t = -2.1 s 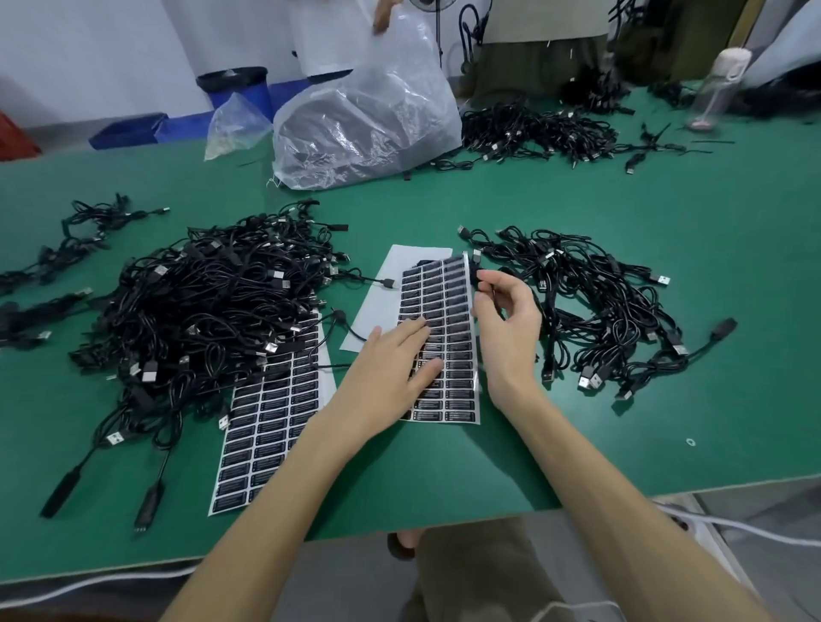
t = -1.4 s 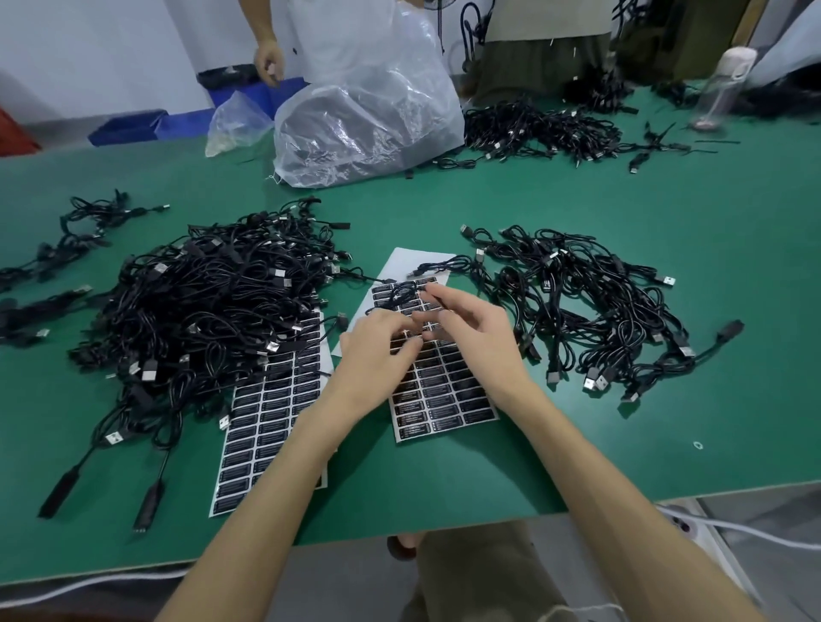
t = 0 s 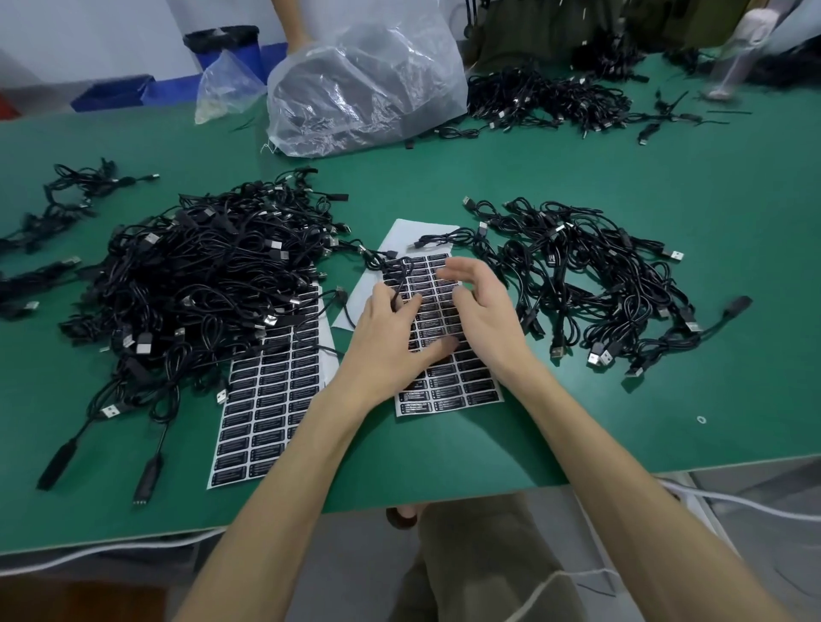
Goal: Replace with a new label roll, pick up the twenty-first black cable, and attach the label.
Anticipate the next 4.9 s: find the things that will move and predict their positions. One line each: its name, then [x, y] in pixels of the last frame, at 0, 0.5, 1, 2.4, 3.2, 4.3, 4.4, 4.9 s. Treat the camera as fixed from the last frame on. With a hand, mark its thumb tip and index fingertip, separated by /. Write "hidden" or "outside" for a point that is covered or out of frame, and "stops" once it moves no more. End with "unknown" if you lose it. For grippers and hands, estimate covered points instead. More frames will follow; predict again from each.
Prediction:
sheet of black labels: [435, 333] [436, 336] [416, 342] [411, 343] [412, 356] stops
black USB cable: [389, 268] [389, 268] [383, 267] [381, 266] [389, 267] [392, 267] [390, 267] [410, 276]
small black label: hidden hidden hidden [425, 306] [415, 297] [414, 300] [415, 299] [417, 290]
left hand: [458, 335]/[420, 299] [454, 332]/[417, 292] [432, 301]/[409, 270] [400, 292]/[410, 310] [406, 288]/[416, 310] [400, 297]/[411, 290] [389, 300]/[404, 275] [405, 318]/[396, 259]
right hand: [463, 290]/[447, 263] [473, 287]/[465, 264] [457, 285]/[442, 276] [440, 291]/[435, 297] [418, 300]/[420, 297] [421, 305]/[422, 300] [422, 305]/[420, 296] [428, 294]/[422, 277]

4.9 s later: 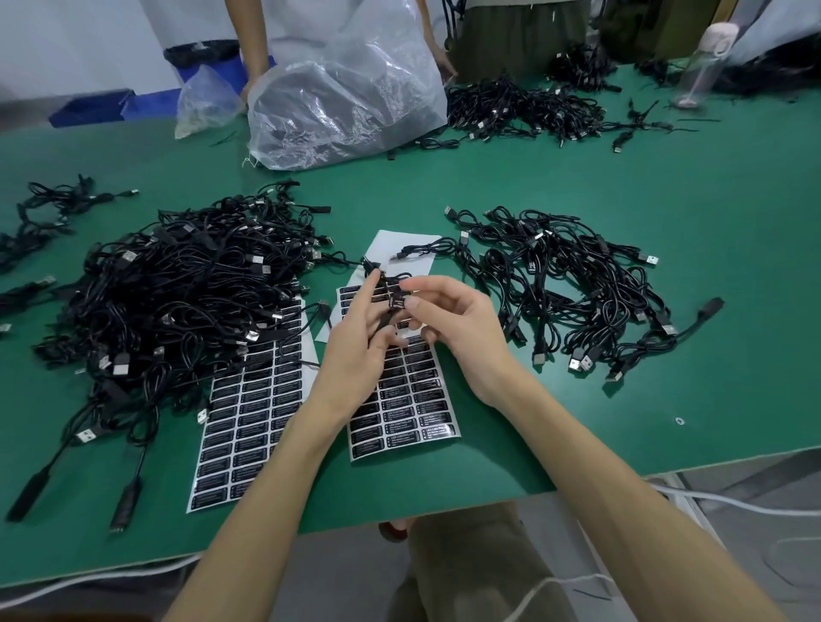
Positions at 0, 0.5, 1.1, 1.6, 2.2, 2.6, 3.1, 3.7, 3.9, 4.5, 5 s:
black USB cable: [393, 287] [415, 294] [418, 296] [415, 295] [414, 300] [409, 307] [409, 307] [409, 308] [409, 308] [398, 309] [391, 305]
left hand: [389, 329]/[378, 271] [399, 329]/[407, 316] [391, 331]/[385, 322] [392, 307]/[397, 304] [396, 317]/[390, 306] [398, 315]/[396, 295] [400, 317]/[397, 296] [399, 317]/[397, 301] [398, 316]/[397, 301] [390, 316]/[391, 305] [370, 306]/[368, 299]
right hand: [410, 306]/[404, 289] [411, 307]/[405, 292] [419, 302]/[409, 290] [419, 303]/[417, 288] [424, 294]/[424, 283] [413, 306]/[413, 295] [410, 307]/[413, 295] [410, 307]/[415, 296] [409, 306]/[414, 296] [400, 310]/[406, 303] [413, 302]/[407, 292]

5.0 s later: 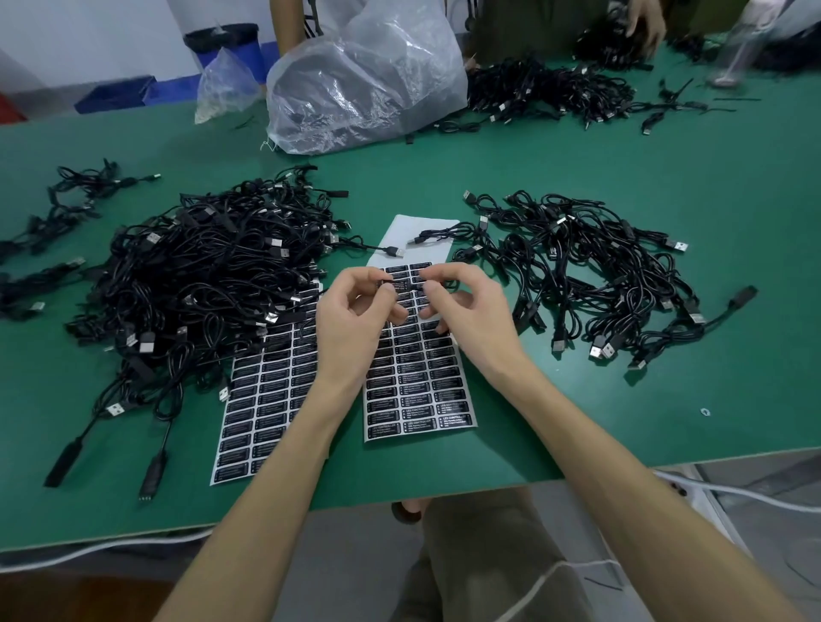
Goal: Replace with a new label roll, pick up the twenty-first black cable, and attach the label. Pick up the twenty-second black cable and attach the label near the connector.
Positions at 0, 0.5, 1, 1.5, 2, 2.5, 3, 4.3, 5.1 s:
black USB cable: [408, 289] [414, 292] [408, 299] [419, 302] [496, 264] hidden hidden hidden hidden
black USB cable: hidden hidden hidden hidden hidden hidden [232, 267] [408, 257] [399, 279]
small black label: [403, 285] [413, 290] [406, 296] [415, 302] hidden hidden hidden hidden hidden
left hand: [388, 290]/[386, 282] [404, 295]/[406, 284] [405, 299]/[403, 291] [398, 302]/[409, 295] [427, 320]/[442, 315] [339, 276]/[343, 262] [269, 277]/[253, 271] [366, 271]/[375, 257] [391, 285]/[390, 273]
right hand: [430, 286]/[425, 275] [427, 301]/[418, 290] [410, 300]/[414, 294] [426, 295]/[429, 296] [490, 269]/[469, 274] [420, 275]/[402, 274] [418, 280]/[403, 278] [420, 268]/[412, 257] [407, 284]/[403, 296]

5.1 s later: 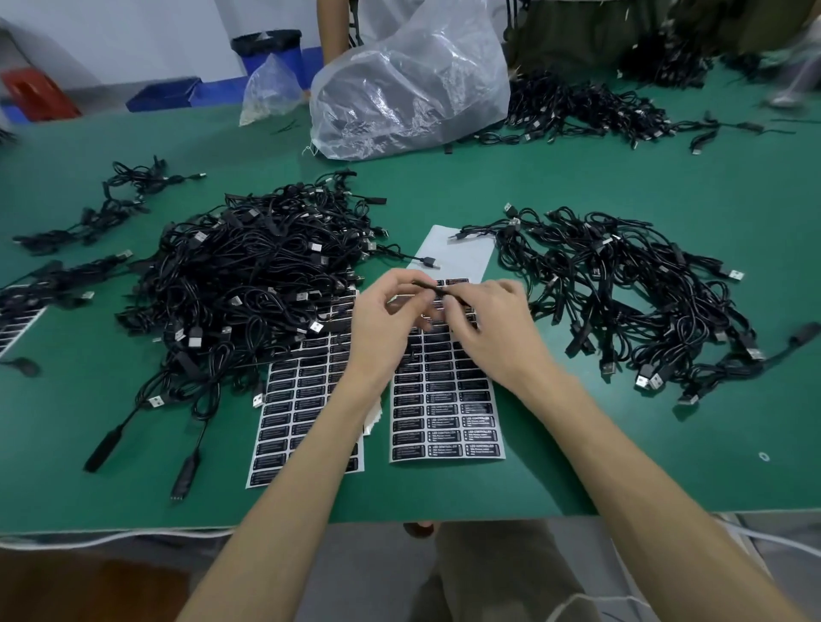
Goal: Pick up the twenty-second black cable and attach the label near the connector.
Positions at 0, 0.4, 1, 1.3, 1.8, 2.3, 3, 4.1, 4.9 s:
black USB cable: [439, 291] [484, 265] [477, 271] [467, 277] [457, 285] [454, 296] [455, 295] [447, 300] [449, 304]
small black label: hidden hidden hidden hidden [445, 301] [441, 303] [439, 301] [427, 285] [431, 294]
left hand: [430, 297]/[431, 285] [477, 333]/[458, 298] [463, 313]/[449, 295] [457, 309]/[445, 296] [449, 306]/[449, 296] [445, 305]/[446, 301] [441, 298]/[448, 294] [419, 275]/[436, 288] [423, 289]/[437, 301]
right hand: [447, 298]/[440, 309] [485, 271]/[475, 278] [480, 280]/[470, 281] [472, 285]/[467, 280] [460, 293]/[455, 289] [456, 308]/[450, 297] [452, 305]/[448, 295] [445, 302]/[446, 300] [443, 313]/[435, 289]

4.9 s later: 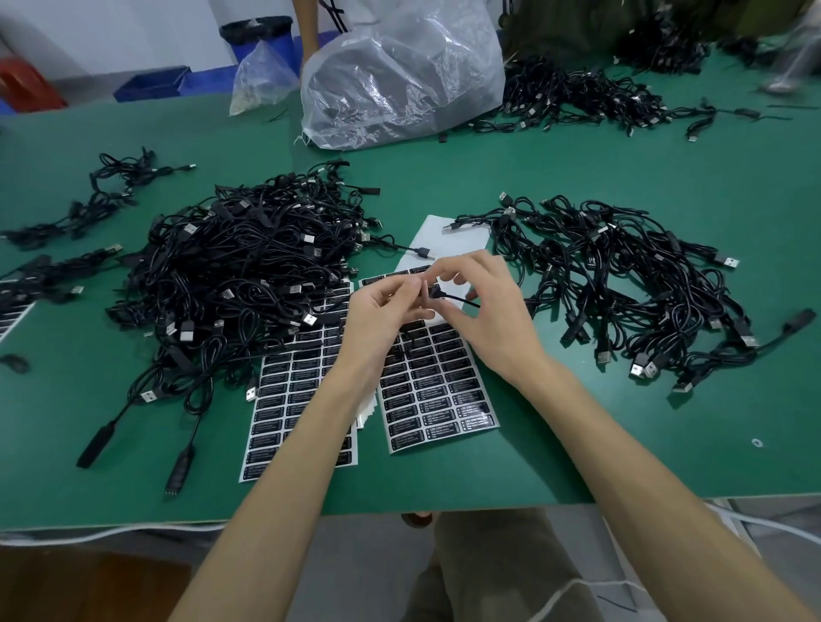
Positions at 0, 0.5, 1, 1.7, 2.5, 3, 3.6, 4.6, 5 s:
small black label: [425, 285] [426, 281] [432, 268] [429, 280] [433, 273] [432, 267] [443, 285] [436, 285] [434, 284]
left hand: [416, 280]/[432, 291] [410, 277]/[432, 289] [420, 282]/[422, 276] [424, 280]/[425, 274] [428, 286]/[431, 282] [425, 286]/[428, 286] [432, 296]/[437, 296] [432, 297]/[423, 279] [429, 298]/[424, 278]
right hand: [438, 304]/[429, 280] [443, 291]/[443, 293] [443, 283]/[446, 273] [439, 282]/[434, 284] [441, 278]/[441, 275] [441, 279]/[438, 268] [452, 276]/[449, 271] [450, 286]/[449, 280] [448, 285]/[445, 280]

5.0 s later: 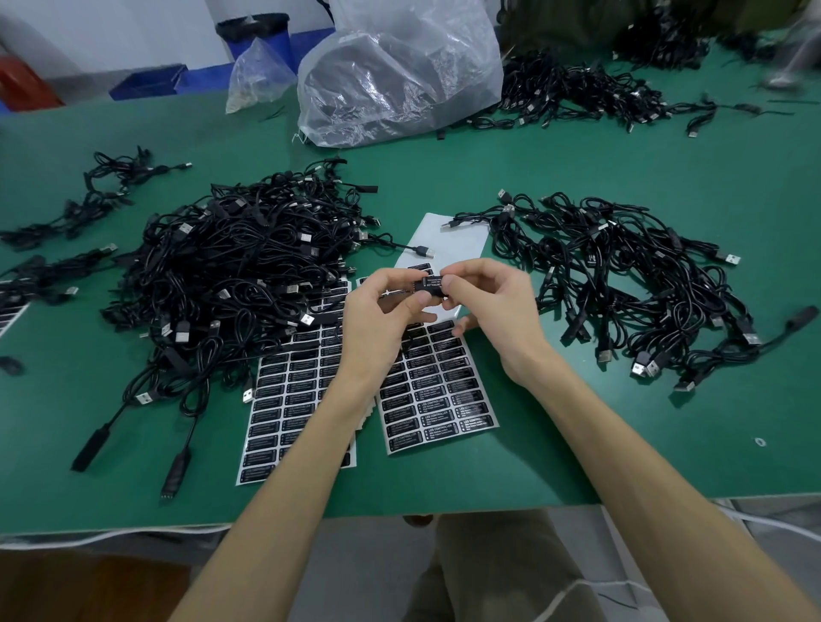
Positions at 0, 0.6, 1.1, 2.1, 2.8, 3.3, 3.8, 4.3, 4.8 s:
left hand: [427, 297]/[422, 277] [421, 289]/[425, 275] [432, 294]/[428, 276] [430, 297]/[430, 279] [436, 296]/[431, 280] [417, 294]/[420, 286] [414, 291]/[424, 282] [414, 297]/[429, 292] [419, 291]/[428, 283]
right hand: [447, 285]/[444, 279] [451, 280]/[448, 278] [449, 281]/[447, 278] [451, 282]/[446, 280] [450, 282]/[447, 280] [439, 290]/[436, 289] [454, 286]/[442, 278] [439, 300]/[431, 287] [440, 287]/[443, 294]

